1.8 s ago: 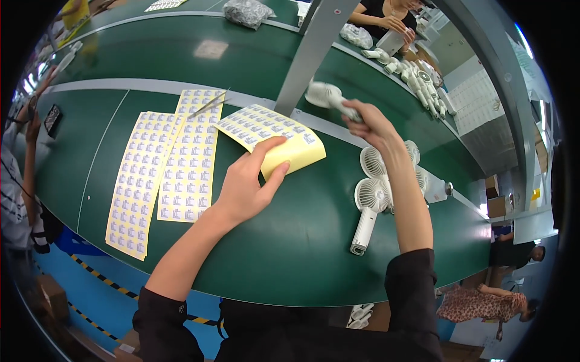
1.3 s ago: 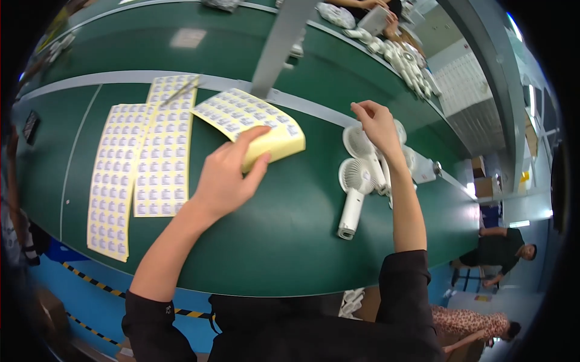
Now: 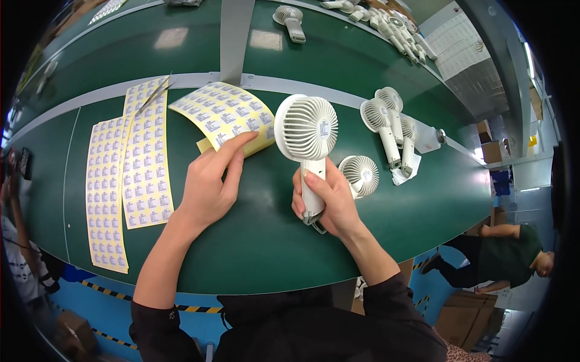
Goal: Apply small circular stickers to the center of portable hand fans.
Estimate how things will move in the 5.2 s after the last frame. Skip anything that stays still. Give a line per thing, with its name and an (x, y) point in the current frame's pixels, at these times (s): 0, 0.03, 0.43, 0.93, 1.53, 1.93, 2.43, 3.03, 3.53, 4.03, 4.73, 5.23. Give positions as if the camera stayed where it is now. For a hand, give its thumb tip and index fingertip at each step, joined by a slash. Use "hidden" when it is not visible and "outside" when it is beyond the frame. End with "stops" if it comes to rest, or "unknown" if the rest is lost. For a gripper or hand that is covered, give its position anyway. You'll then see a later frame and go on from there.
yellow-backed sticker sheet: (225, 116) (225, 116) (227, 123) (225, 113) (210, 111) (200, 112) (235, 129) (230, 122) (231, 126) (236, 126) (241, 133) (253, 137)
white hand fan: (309, 149) (307, 151) (288, 164) (271, 171) (332, 112) (278, 129) (186, 77) (224, 32) stops
white hand fan: (358, 178) (358, 178) (358, 178) (358, 178) (358, 178) (358, 178) (358, 178) (358, 178) (324, 169) (366, 148) (290, 176) (277, 190)
left hand: (241, 155)/(252, 133) (242, 155)/(254, 134) (286, 196)/(265, 139) (271, 175)/(243, 126) (223, 131)/(221, 119) (270, 169)/(238, 117) (270, 163)/(267, 145) (261, 160)/(262, 145) (253, 161)/(256, 146) (245, 160)/(248, 147) (288, 215)/(285, 176) (289, 216)/(286, 181)
right hand: (307, 171)/(299, 157) (305, 173)/(296, 160) (277, 199)/(284, 180) (267, 212)/(283, 186) (318, 145)/(329, 130) (280, 162)/(291, 134) (176, 73)/(179, 92) (316, 133)/(338, 147) (317, 188)/(342, 169) (335, 162)/(329, 161) (271, 223)/(264, 195) (267, 239)/(257, 222)

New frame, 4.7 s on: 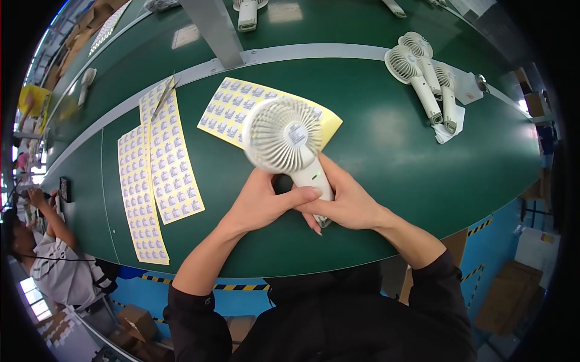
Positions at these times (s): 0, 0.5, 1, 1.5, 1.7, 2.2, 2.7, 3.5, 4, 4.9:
yellow-backed sticker sheet: (249, 113) (262, 114) (231, 123) (234, 99) (239, 106) (235, 104) (232, 98) (232, 103) (254, 111) (263, 120)
white hand fan: (293, 152) (283, 169) (290, 147) (290, 149) (301, 131) (314, 116) (334, 103) (286, 23) (274, 1) (274, 1)
white hand fan: (412, 78) (412, 78) (412, 78) (412, 78) (412, 78) (412, 78) (412, 78) (412, 78) (412, 78) (391, 91)
left hand: (313, 192)/(309, 149) (314, 193)/(310, 154) (304, 178)/(283, 135) (235, 133)/(217, 93) (220, 122)/(221, 100) (242, 131)/(242, 110) (224, 132)/(212, 106) (254, 132)/(250, 117) (272, 141)/(267, 117) (269, 147)/(267, 133)
right hand: (295, 203)/(288, 173) (293, 219)/(283, 202) (297, 192)/(301, 163) (308, 179)/(318, 151) (314, 167)/(327, 145) (326, 150)/(338, 133) (344, 131)/(339, 122) (282, 19)/(284, 31) (362, 60)/(362, 59) (381, 116)/(377, 111)

